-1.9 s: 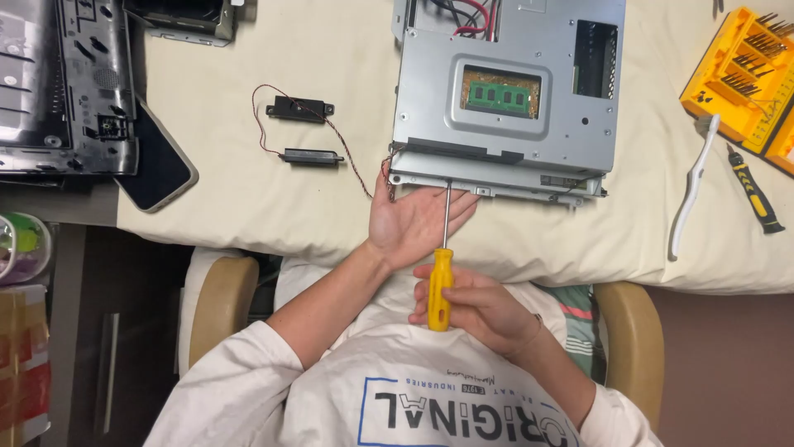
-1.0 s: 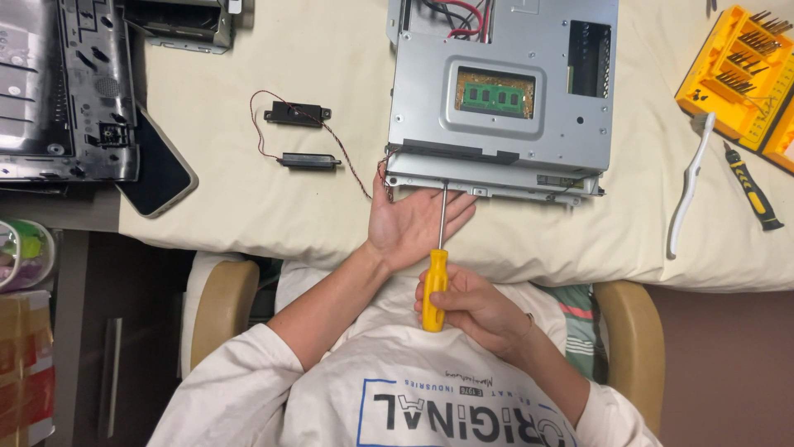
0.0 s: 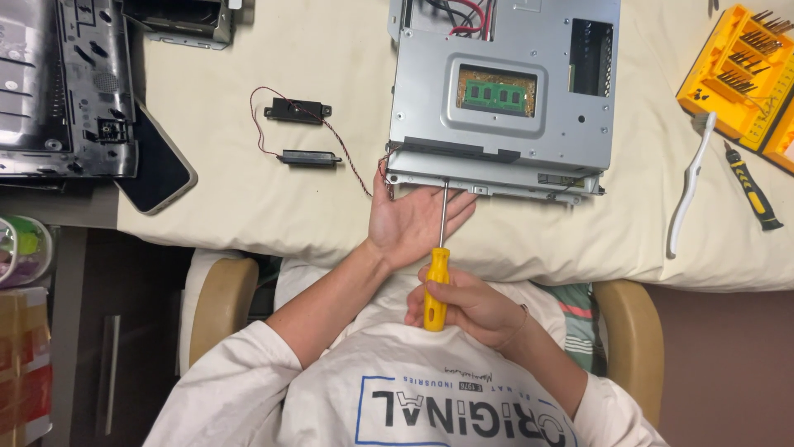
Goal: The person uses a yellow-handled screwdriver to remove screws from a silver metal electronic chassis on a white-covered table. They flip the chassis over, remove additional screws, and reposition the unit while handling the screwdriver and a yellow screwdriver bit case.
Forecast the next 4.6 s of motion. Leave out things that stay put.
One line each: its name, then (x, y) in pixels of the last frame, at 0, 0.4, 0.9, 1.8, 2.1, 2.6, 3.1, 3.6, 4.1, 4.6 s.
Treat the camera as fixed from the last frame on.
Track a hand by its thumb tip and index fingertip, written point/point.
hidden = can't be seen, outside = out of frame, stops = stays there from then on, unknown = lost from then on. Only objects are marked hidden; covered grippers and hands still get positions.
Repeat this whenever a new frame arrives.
yellow-handled screwdriver: (440, 258) (434, 260) (441, 261) (443, 261) (447, 260) (447, 260) (455, 260) (463, 266) (559, 251) (681, 227)
silver metal chassis: (504, 79) (504, 81) (505, 81) (504, 82) (504, 82) (504, 81) (503, 82) (502, 85) (491, 75) (498, 40)
small screw: hidden hidden hidden hidden hidden hidden hidden (452, 187) (580, 157) (746, 134)
left hand: (379, 163)/(451, 178) (374, 162)/(449, 179) (381, 167)/(458, 175) (381, 169)/(459, 177) (379, 165)/(459, 174) (377, 159)/(454, 171) (381, 163)/(449, 176) (380, 169)/(454, 179) (370, 168)/(451, 179) (421, 161)/(461, 210)
right hand: (429, 282)/(419, 282) (434, 292)/(410, 281) (443, 290)/(417, 281) (442, 289)/(424, 285) (445, 277)/(423, 279) (432, 282)/(429, 283) (455, 269)/(431, 261) (463, 278)/(441, 271) (572, 253)/(537, 256) (700, 225)/(654, 225)

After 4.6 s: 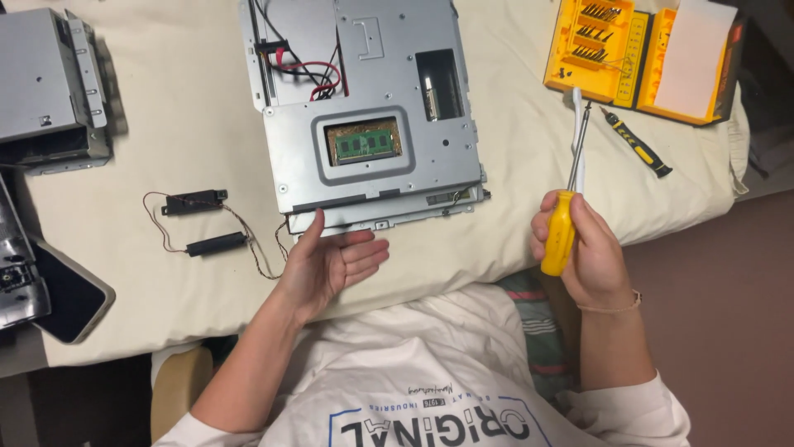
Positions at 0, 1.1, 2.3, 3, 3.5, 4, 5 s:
yellow-handled screwdriver: (566, 201) (646, 123) (596, 139) (597, 152) stops
silver metal chassis: (362, 93) (362, 93) (362, 93) (362, 93) (362, 93) (374, 76) (379, 85)
pair of small black wired speakers: (206, 222) (206, 222) (206, 222) (216, 215) (401, 155) outside outside
left hand: (314, 209)/(376, 237) (655, 22)/(654, 24) (217, 242)/(180, 170) (210, 236)/(202, 193) (366, 154)/(405, 131) outside (276, 17)/outside
right hand: (580, 196)/(543, 205) (647, 131)/(627, 130) (597, 142)/(613, 127) (504, 142)/(511, 125) (500, 162)/(503, 145) (454, 234)/(446, 247) (489, 192)/(448, 107)

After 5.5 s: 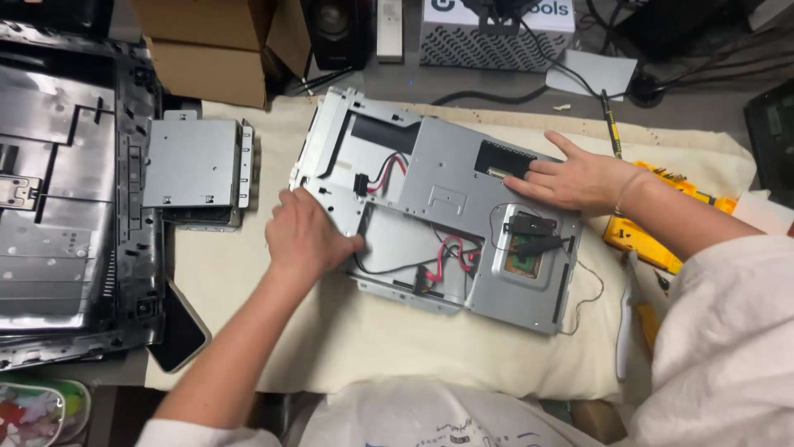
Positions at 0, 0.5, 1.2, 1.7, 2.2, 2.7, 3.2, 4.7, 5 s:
yellow-handled screwdriver: (645, 312) (645, 312) (645, 312) (645, 312) (645, 312) hidden hidden (508, 392) (505, 384)
silver metal chassis: (434, 214) (431, 206) (437, 202) (438, 205) (447, 215) (466, 204) (472, 201) (465, 310) (461, 316)
left hand: (369, 241)/(301, 206) (390, 270)/(325, 281) (442, 177)/(412, 119) (470, 162)/(424, 109) (425, 154)/(388, 151) (444, 165)/(408, 172) (446, 160)/(414, 170) (392, 325)/(368, 298) (392, 332)/(368, 303)
right hand: (580, 200)/(511, 182) (516, 118)/(476, 147) (498, 251)/(575, 243) (509, 251)/(577, 237) (526, 210)/(565, 154) (540, 165)/(559, 103) (541, 156)/(564, 100) (510, 414)/(517, 385) (508, 406)/(515, 377)

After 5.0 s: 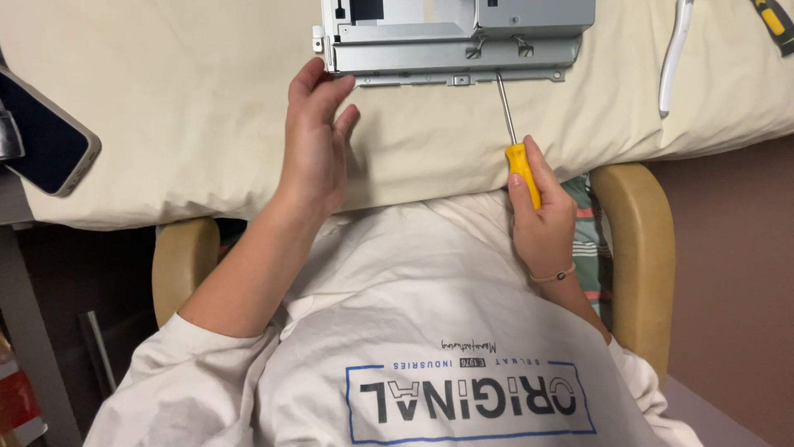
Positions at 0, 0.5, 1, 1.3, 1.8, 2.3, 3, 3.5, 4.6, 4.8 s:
yellow-handled screwdriver: (515, 150) (529, 154) (510, 158) (513, 155) (515, 159) (514, 156) (504, 159) (504, 164) (499, 164) (505, 166)
left hand: (350, 76)/(317, 61) (524, 164)/(522, 159) (515, 169)/(519, 175) (515, 163)/(517, 174) (540, 191)/(517, 179) (518, 173)/(519, 171) (517, 181)/(514, 170) (524, 194)/(512, 179) (510, 188)/(506, 169) (500, 190)/(495, 182)
right hand: (518, 178)/(528, 141) (539, 172)/(551, 146) (550, 173)/(500, 191) (529, 195)/(493, 208) (519, 195)/(515, 223) (530, 202)/(496, 205) (529, 202)/(497, 207) (505, 204)/(508, 198) (512, 207)/(495, 205) (507, 204)/(518, 193)

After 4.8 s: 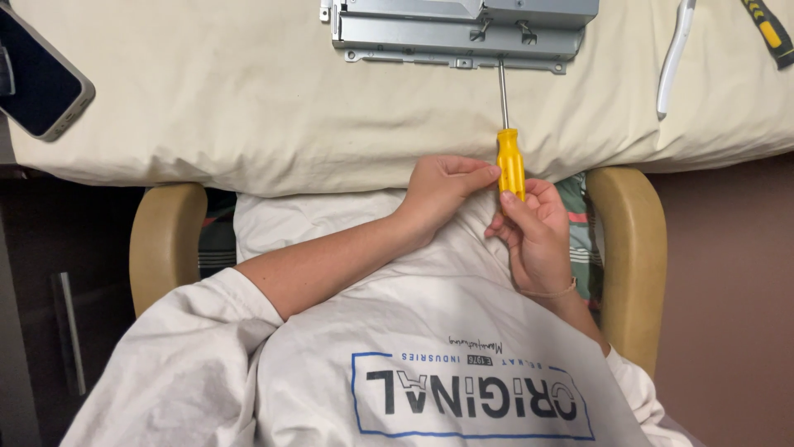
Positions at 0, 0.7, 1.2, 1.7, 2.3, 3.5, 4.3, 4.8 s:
left hand: (501, 170)/(496, 168) (517, 177)/(512, 169) (516, 177)/(510, 164) (514, 182)/(495, 170) (498, 171)/(490, 153) (511, 171)/(504, 160) (510, 169)/(508, 161) (520, 172)/(509, 166)
right hand: (507, 192)/(518, 185) (513, 195)/(513, 181) (529, 192)/(501, 185) (503, 194)/(505, 189) (509, 194)/(506, 195) (514, 190)/(501, 180) (515, 194)/(496, 189) (522, 183)/(513, 188)

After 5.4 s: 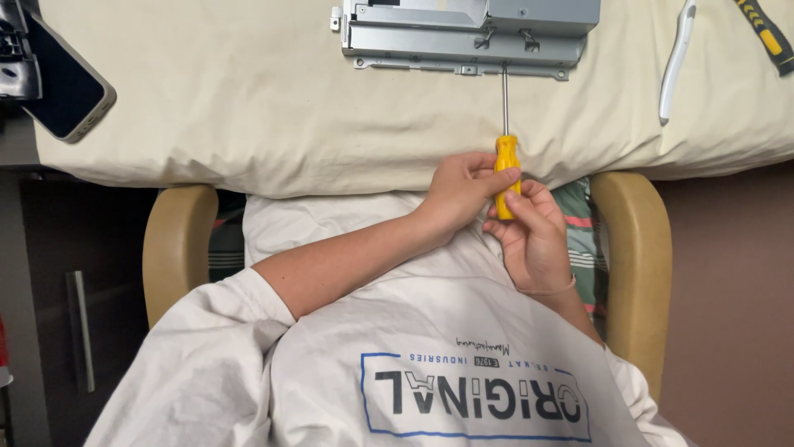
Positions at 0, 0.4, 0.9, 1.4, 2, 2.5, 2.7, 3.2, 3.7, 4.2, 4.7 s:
left hand: (528, 172)/(516, 169) (510, 165)/(507, 159) (515, 176)/(514, 172) (529, 176)/(514, 169) (519, 171)/(500, 159) (523, 174)/(501, 153) (520, 165)/(508, 154) (523, 175)/(507, 157) (525, 175)/(514, 159) (526, 172)/(510, 157) (522, 181)/(505, 164)
right hand: (512, 193)/(517, 187) (517, 195)/(510, 189) (527, 193)/(497, 191) (500, 194)/(527, 181) (500, 195)/(514, 186) (504, 192)/(509, 186) (527, 189)/(498, 188) (534, 185)/(507, 188) (520, 184)/(512, 186) (504, 190)/(505, 181) (532, 188)/(531, 183)

